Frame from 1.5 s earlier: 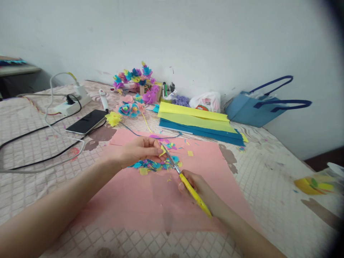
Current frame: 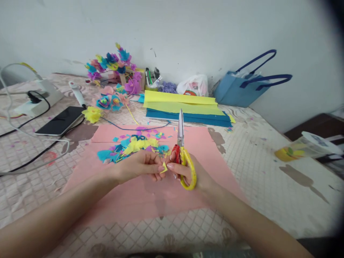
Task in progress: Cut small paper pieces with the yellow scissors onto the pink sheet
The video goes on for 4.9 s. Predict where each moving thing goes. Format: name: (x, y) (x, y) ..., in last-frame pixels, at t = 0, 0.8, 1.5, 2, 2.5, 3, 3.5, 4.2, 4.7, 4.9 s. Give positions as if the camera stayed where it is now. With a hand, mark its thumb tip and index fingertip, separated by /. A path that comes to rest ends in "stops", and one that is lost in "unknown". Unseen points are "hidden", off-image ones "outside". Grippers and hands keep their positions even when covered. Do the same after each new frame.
yellow-handled scissors: (182, 150) (178, 152) (180, 150) (179, 150) (178, 151) (172, 160) stops
small yellow paper piece: (164, 168) (164, 171) (165, 166) (165, 163) (158, 147) (148, 134) stops
left hand: (168, 169)/(163, 173) (168, 173)/(163, 176) (167, 164)/(162, 169) (167, 157)/(163, 167) (160, 148)/(154, 152) (151, 137)/(145, 141) stops
right hand: (168, 165)/(173, 161) (167, 171)/(172, 164) (168, 166)/(174, 161) (166, 166)/(173, 162) (173, 156)/(174, 163) (163, 171)/(174, 172) (162, 172)/(175, 172) (162, 172)/(173, 173) (168, 173)/(175, 172) (168, 174)/(176, 172)

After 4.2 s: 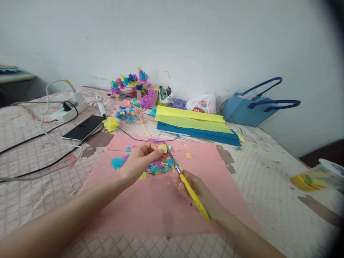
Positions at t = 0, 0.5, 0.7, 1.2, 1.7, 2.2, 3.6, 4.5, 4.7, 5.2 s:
small yellow paper piece: (163, 148) (163, 148) (162, 148) (162, 148) (159, 150) (156, 152) (161, 149) stops
right hand: (173, 186)/(183, 188) (177, 188)/(185, 188) (178, 189)/(186, 188) (179, 187)/(186, 187) (181, 188)/(185, 190) (175, 190)/(185, 193) (177, 182)/(182, 188) (175, 183)/(182, 188) (179, 185)/(183, 186) (178, 185)/(185, 189)

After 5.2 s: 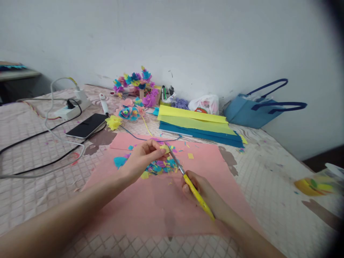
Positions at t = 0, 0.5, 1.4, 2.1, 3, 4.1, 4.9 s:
yellow-handled scissors: (185, 176) (185, 176) (196, 167) (191, 167) (191, 169) (197, 167) (188, 172)
small yellow paper piece: (165, 148) (165, 148) (179, 177) (179, 176) (174, 169) (179, 181) (165, 148)
left hand: (168, 149)/(162, 153) (167, 149)/(161, 152) (183, 178)/(174, 179) (180, 177)/(177, 179) (177, 165)/(171, 171) (183, 178)/(177, 183) (165, 147)/(161, 151)
right hand: (181, 186)/(188, 190) (182, 186)/(187, 188) (182, 183)/(187, 177) (182, 182)/(183, 179) (181, 180)/(185, 179) (182, 179)/(187, 178) (182, 179)/(190, 189)

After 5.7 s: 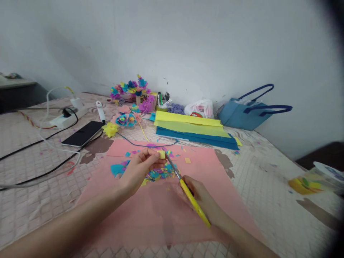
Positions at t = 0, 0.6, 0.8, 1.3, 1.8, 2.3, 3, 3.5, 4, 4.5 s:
small yellow paper piece: (162, 155) (162, 155) (162, 155) (161, 154) (161, 153) (160, 153) (159, 156) (158, 157) (158, 157) (168, 164)
left hand: (161, 153)/(158, 158) (162, 153)/(159, 158) (162, 153)/(159, 158) (162, 153)/(158, 156) (161, 152)/(157, 155) (161, 151)/(155, 155) (160, 155)/(154, 157) (160, 158)/(154, 158) (160, 157)/(154, 158) (169, 166)/(164, 167)
right hand: (174, 189)/(185, 194) (176, 189)/(183, 194) (177, 190)/(181, 193) (178, 190)/(183, 194) (181, 191)/(186, 195) (182, 192)/(187, 195) (177, 196)/(185, 200) (177, 194)/(185, 200) (176, 196)/(185, 200) (180, 185)/(183, 192)

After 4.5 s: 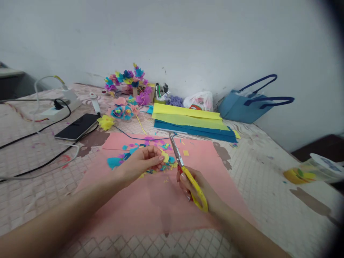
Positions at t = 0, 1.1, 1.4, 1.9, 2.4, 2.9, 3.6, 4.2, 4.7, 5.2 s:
yellow-handled scissors: (183, 169) (180, 173) (180, 173) (182, 172) (183, 166) (196, 142) (196, 148) (198, 147) (184, 149) (190, 147)
small yellow paper piece: (165, 156) (161, 149) (160, 149) (159, 146) hidden hidden (143, 156) (143, 154) (143, 152) (149, 161)
left hand: (166, 158)/(161, 159) (163, 152)/(158, 152) (162, 152)/(158, 153) (159, 147)/(155, 148) (145, 147)/(146, 151) (147, 148)/(147, 150) (149, 154)/(152, 158) (162, 168)/(167, 168) (154, 148)/(155, 150) (163, 164)/(166, 165)
right hand: (177, 177)/(181, 183) (173, 182)/(184, 186) (172, 183)/(183, 185) (177, 181)/(186, 183) (181, 171)/(186, 177) (196, 142)/(198, 148) (197, 153)/(196, 157) (192, 151)/(195, 155) (186, 154)/(186, 149) (187, 157)/(187, 151)

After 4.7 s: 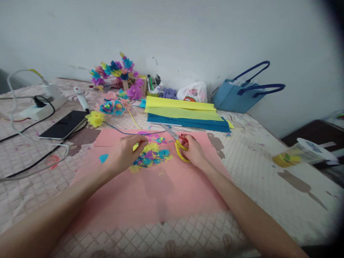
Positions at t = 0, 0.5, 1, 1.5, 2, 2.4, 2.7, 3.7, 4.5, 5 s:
yellow-handled scissors: (178, 141) (184, 139) (176, 142) (180, 141) (181, 138) (175, 146) (172, 151) (173, 151) (172, 152) (172, 154)
small yellow paper piece: (135, 147) (142, 155) (149, 164) (150, 165) (150, 165) hidden hidden hidden hidden hidden
small yellow paper square: (180, 145) (180, 145) hidden hidden hidden (166, 164) (165, 164) (166, 167) (165, 170) (166, 172)
left hand: (146, 143)/(148, 144) (156, 157)/(159, 158) (157, 164)/(161, 166) (159, 165)/(161, 169) (159, 165)/(163, 167) (167, 165)/(161, 170) (167, 166)/(161, 171) (167, 168)/(164, 170) (166, 168)/(162, 163) (167, 170)/(163, 163)
right hand: (180, 147)/(180, 142) (180, 149)/(181, 143) (180, 146)/(179, 140) (181, 145)/(181, 139) (181, 144)/(181, 140) (168, 159)/(172, 158) (163, 167)/(170, 159) (166, 168)/(170, 161) (163, 170)/(168, 162) (164, 172)/(168, 162)

